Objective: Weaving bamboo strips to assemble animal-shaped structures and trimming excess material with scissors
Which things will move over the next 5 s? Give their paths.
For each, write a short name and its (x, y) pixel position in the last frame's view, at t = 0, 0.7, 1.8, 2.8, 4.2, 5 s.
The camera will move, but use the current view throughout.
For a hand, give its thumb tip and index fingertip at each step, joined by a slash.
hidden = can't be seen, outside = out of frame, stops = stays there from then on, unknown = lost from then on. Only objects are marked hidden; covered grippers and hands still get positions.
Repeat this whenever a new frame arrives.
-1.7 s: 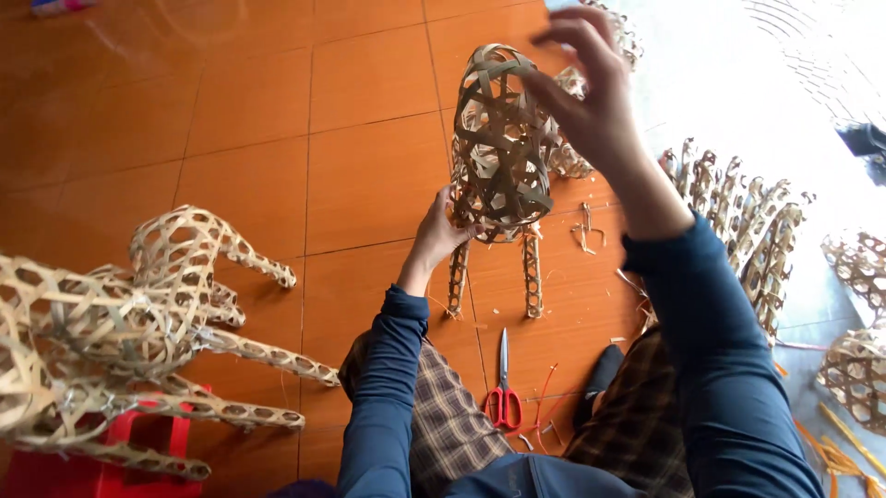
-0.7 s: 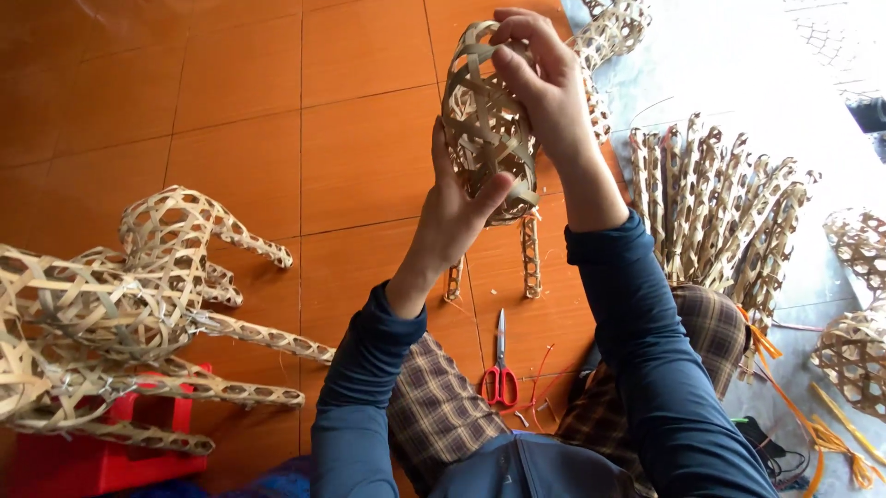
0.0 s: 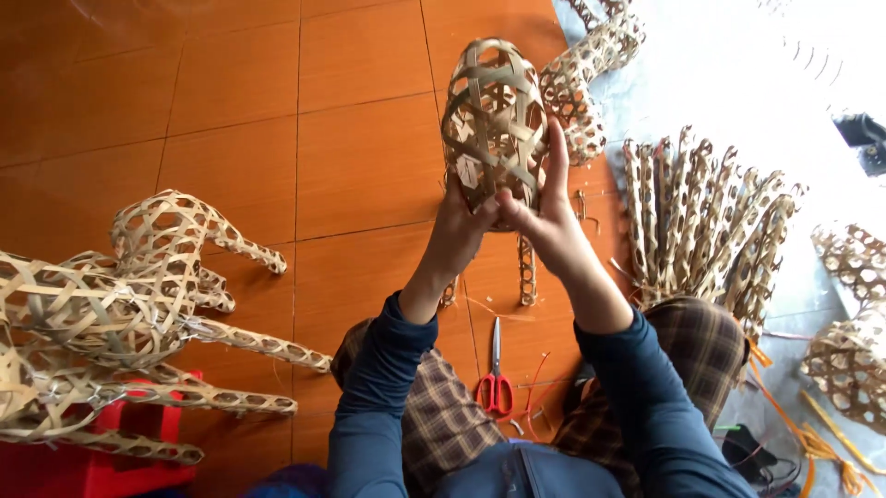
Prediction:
left hand: (514, 193)/(489, 158) (506, 195)/(488, 143) (484, 141)/(465, 96) (470, 124)/(458, 90) (514, 214)/(493, 166) (481, 188)/(439, 135)
right hand: (487, 199)/(547, 117) (470, 107)/(508, 15) (484, 121)/(502, 70) (484, 159)/(533, 100) (549, 157)/(521, 92) (557, 201)/(561, 130)

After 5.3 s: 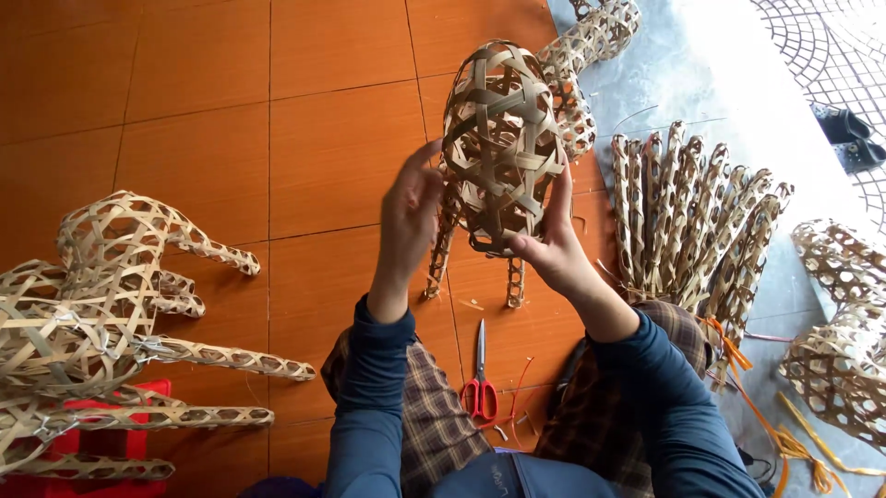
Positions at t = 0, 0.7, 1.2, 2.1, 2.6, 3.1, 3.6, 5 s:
left hand: (450, 181)/(436, 140) (473, 130)/(464, 112) (446, 150)/(451, 111) (470, 152)/(467, 111) (478, 150)/(463, 114) (464, 145)/(463, 118) (485, 159)/(475, 148) (492, 159)/(479, 151)
right hand: (515, 238)/(559, 151) (517, 249)/(559, 164) (586, 171)/(561, 125) (559, 121)/(569, 66) (556, 171)/(542, 173) (549, 177)/(545, 169) (526, 216)/(535, 198) (540, 188)/(541, 188)

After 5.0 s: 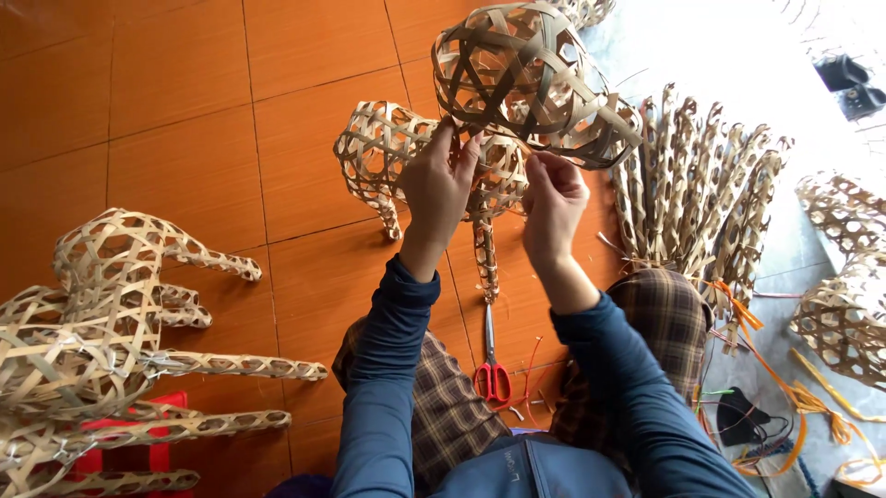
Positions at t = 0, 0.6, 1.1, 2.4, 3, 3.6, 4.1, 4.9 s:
woven bamboo animal frame: (485, 138) (482, 140) (482, 145) (489, 143) (502, 170) (506, 190) (509, 203) (538, 212)
thin peach tying string: (515, 141) (492, 140) hidden hidden hidden hidden (562, 223) (501, 206)
left hand: (477, 136)/(463, 127) (488, 143)/(464, 124) (460, 142)/(465, 136) (506, 177)/(504, 170) (514, 192)/(503, 196) (538, 197)/(540, 197) (520, 138)/(526, 140) (560, 170)/(542, 184)
right hand: (531, 160)/(531, 160) (499, 143)/(489, 153) (497, 141)/(507, 160) (509, 181)/(495, 168) (519, 184)/(514, 192) (549, 177)/(546, 162) (535, 151)/(529, 138) (578, 150)/(574, 153)

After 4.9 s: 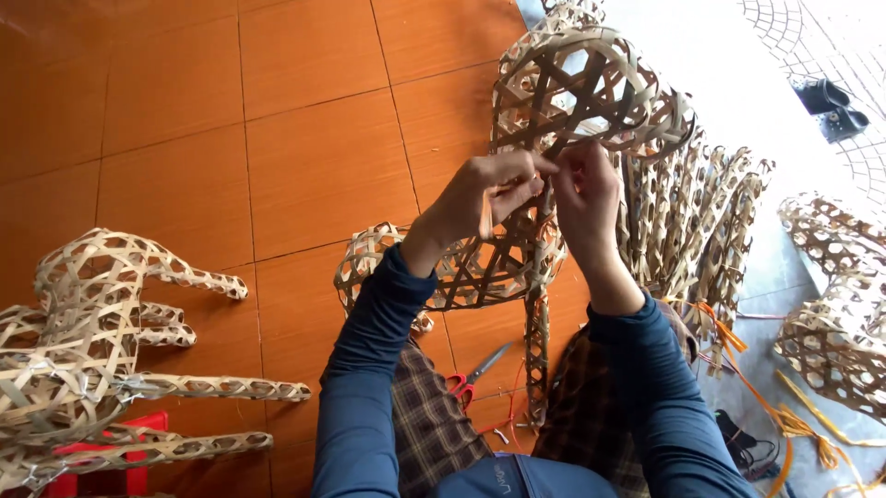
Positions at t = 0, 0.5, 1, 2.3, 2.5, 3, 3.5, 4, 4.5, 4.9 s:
woven bamboo animal frame: (523, 221) (523, 217) (518, 221) (505, 227) (509, 219) (518, 224) (512, 225) (518, 233) (480, 234) (475, 234)
thin peach tying string: (487, 214) (493, 228) (494, 219) (501, 181) (508, 176) (514, 173) (514, 176) hidden hidden hidden
left hand: (543, 180)/(525, 193) (520, 179)/(539, 180) (527, 177)/(531, 176) (510, 178)/(512, 133) (506, 177)/(499, 147) (504, 176)/(509, 170) (495, 185)/(493, 194) (515, 233)/(511, 233) (487, 238)/(484, 223) (426, 209)/(426, 194)
right hand: (564, 161)/(560, 164) (551, 179)/(548, 185) (536, 196)/(532, 206) (527, 179)/(521, 173) (525, 182)/(514, 178) (521, 178)/(513, 178) (557, 190)/(556, 195) (507, 368)/(497, 333) (488, 354)/(488, 356) (457, 319)/(475, 305)

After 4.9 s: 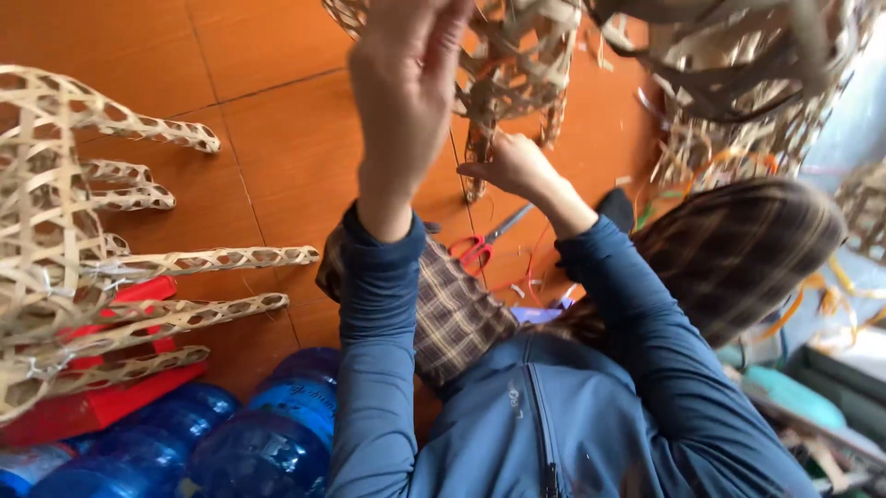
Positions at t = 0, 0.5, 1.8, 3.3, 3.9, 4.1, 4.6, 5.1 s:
woven bamboo animal frame: (512, 55) (512, 33) outside outside outside outside outside outside
red-handled scissors: (490, 238) (500, 221) (560, 86) (504, 211) stops
thin peach tying string: hidden hidden outside (477, 141) hidden hidden hidden hidden
left hand: (469, 3)/outside outside outside (458, 115)/(461, 113) (459, 114)/(431, 101) (464, 104)/(443, 106) (429, 76)/(418, 60) (433, 70)/(427, 70)
right hand: (468, 172)/(490, 154) (487, 244)/(488, 242) (562, 128)/(539, 131) (506, 169)/(499, 172) (555, 124)/(554, 135) (534, 53)/outside (503, 72)/(508, 50) (548, 115)/(549, 95)

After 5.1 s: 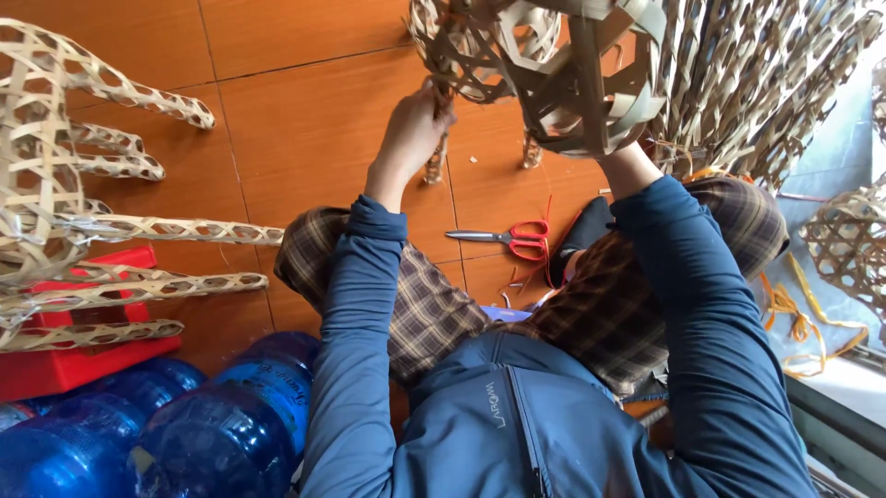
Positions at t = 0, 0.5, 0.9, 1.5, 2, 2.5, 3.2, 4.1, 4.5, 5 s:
woven bamboo animal frame: (526, 55) (509, 108) (515, 128) (429, 21) (429, 21) (429, 21) (429, 21) outside outside outside
long peach tying string: hidden hidden hidden hidden (668, 209) (685, 171) (703, 222) (596, 99) (560, 57) (663, 131)
left hand: (454, 112)/(449, 111) (454, 115)/(447, 74) (447, 122)/(436, 95) (413, 143)/(418, 104) (424, 162)/(413, 143) (445, 186)/(427, 181) (586, 210)/(576, 220) (490, 83)/(483, 35) (550, 78)/(534, 76) (537, 67)/(538, 65)
right hand: (559, 158)/(561, 139) (554, 197)/(555, 181) (545, 205)/(543, 191) (819, 225)/(823, 217) (671, 228)/(674, 214) (668, 186)/(667, 180) (600, 205)/(595, 200) (565, 110)/(558, 110) (572, 58)/(569, 64) (531, 100)/(541, 91)

